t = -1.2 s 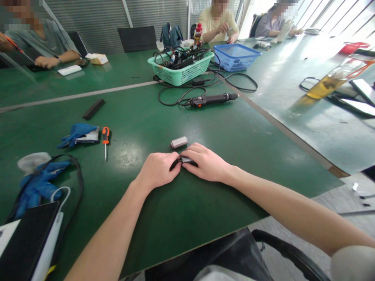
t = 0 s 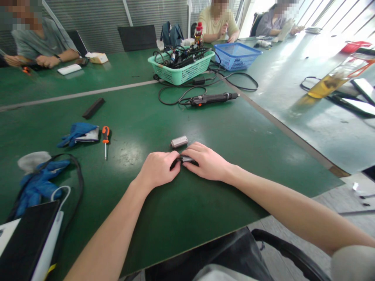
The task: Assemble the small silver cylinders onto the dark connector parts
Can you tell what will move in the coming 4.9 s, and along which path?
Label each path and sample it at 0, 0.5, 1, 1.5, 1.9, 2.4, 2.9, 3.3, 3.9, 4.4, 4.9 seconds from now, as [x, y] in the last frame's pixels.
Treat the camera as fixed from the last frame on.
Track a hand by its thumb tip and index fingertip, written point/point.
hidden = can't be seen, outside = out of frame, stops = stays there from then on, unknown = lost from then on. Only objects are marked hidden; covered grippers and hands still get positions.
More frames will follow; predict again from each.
small silver cylinder with black tip: [186, 159] [187, 159] [187, 158] [187, 158] [188, 158] [188, 157] [235, 137] [259, 126] [263, 126] stops
small silver cylinder: [179, 141] [179, 141] [179, 141] [179, 141] [179, 141] [179, 141] [179, 141] [179, 141] [179, 143] [185, 156] [185, 157]
left hand: [178, 162]/[176, 162] [178, 162]/[176, 162] [178, 162]/[176, 162] [178, 162]/[177, 161] [179, 163]/[177, 161] [181, 161]/[176, 159] [181, 163]/[176, 162] [179, 163]/[176, 162] [175, 162]/[173, 163] [168, 158]/[169, 156] [176, 162]/[174, 160]
right hand: [186, 164]/[181, 159] [186, 163]/[181, 159] [187, 163]/[183, 159] [188, 163]/[183, 158] [188, 163]/[183, 157] [189, 164]/[180, 160] [247, 131]/[235, 127] [265, 129]/[253, 125] [188, 150]/[177, 138] [183, 163]/[177, 155] [185, 164]/[179, 154]

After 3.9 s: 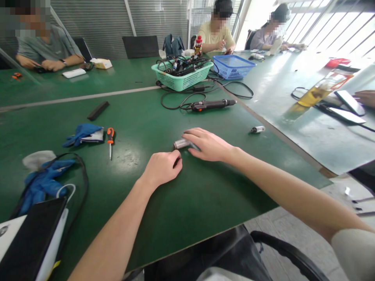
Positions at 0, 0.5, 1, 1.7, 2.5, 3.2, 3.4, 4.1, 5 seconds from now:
small silver cylinder: [182, 144] [188, 156] stops
left hand: [180, 160]/[178, 161] [174, 156]/[174, 154] [181, 159]/[179, 159] stops
right hand: [192, 149]/[182, 138] [188, 160]/[182, 153] stops

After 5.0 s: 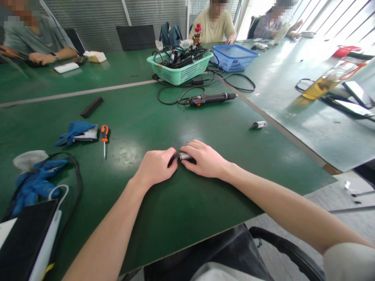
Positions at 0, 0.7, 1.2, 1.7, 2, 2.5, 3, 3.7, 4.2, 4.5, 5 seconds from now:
small silver cylinder: [185, 156] [186, 156] [185, 156] [185, 156] [184, 157] [186, 146] [190, 145] [188, 149] [186, 151] [186, 151] [183, 153]
left hand: [175, 159]/[173, 159] [175, 160]/[173, 161] [176, 160]/[173, 161] [176, 160]/[173, 162] [177, 159]/[173, 161] [179, 159]/[174, 157] [179, 154]/[174, 150] [179, 151]/[179, 151] [179, 154]/[178, 153] [179, 154]/[175, 155] [175, 155]/[174, 157]
right hand: [184, 161]/[179, 154] [185, 161]/[180, 154] [185, 161]/[180, 154] [185, 161]/[180, 154] [185, 161]/[177, 154] [192, 153]/[183, 152] [193, 148]/[182, 143] [190, 152]/[181, 147] [189, 154]/[179, 149] [189, 155]/[179, 149] [186, 157]/[177, 151]

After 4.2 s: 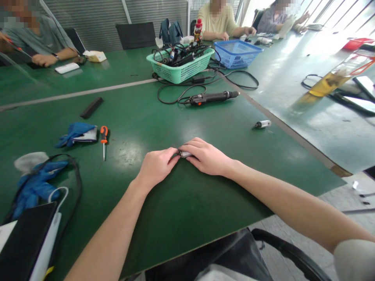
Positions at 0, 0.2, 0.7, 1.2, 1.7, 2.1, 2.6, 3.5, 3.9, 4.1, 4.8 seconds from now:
small silver cylinder with black tip: [263, 124] [263, 124] [263, 124] hidden hidden hidden [171, 154] [186, 158] stops
small silver cylinder: [186, 154] [185, 154] [182, 156] hidden hidden hidden [172, 143] [180, 140] stops
left hand: [178, 156]/[178, 155] [178, 157]/[174, 157] [174, 158]/[173, 160] [173, 158]/[174, 159] [174, 158]/[175, 158] [169, 157]/[170, 157] [164, 155]/[164, 149] [167, 152]/[172, 139] [167, 152]/[172, 138] [167, 153]/[172, 138] [177, 162]/[175, 161]
right hand: [188, 157]/[178, 152] [188, 158]/[177, 152] [185, 160]/[176, 153] [224, 115]/[217, 112] [252, 122]/[244, 121] [189, 140]/[184, 140] [179, 144]/[170, 136] [187, 162]/[183, 157] [185, 163]/[181, 155] [185, 163]/[181, 155] [185, 162]/[182, 157]

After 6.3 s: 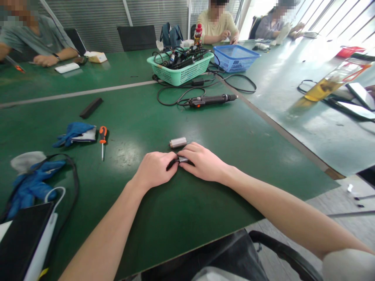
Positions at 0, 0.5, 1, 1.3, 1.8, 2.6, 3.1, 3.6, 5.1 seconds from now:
small silver cylinder with black tip: [183, 159] [183, 159] [183, 159] [183, 159] [183, 159] [184, 159] [185, 159] [185, 160] [257, 127]
right hand: [181, 164]/[178, 160] [182, 164]/[178, 159] [183, 164]/[178, 159] [183, 164]/[178, 159] [183, 163]/[180, 159] [184, 163]/[181, 159] [184, 163]/[180, 159] [186, 165]/[179, 159] [208, 141]/[200, 129]

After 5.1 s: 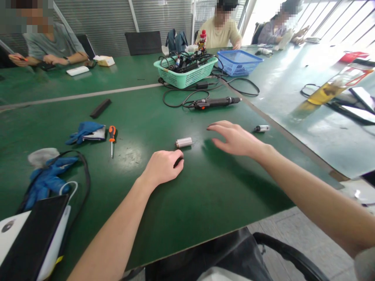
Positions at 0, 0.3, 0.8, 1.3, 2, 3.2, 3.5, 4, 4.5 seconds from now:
small silver cylinder: [184, 142] [181, 146] [190, 162] [192, 161] stops
right hand: [215, 140]/[207, 128] [179, 150]/[179, 145] [191, 164]/[189, 160] [192, 164]/[189, 158] stops

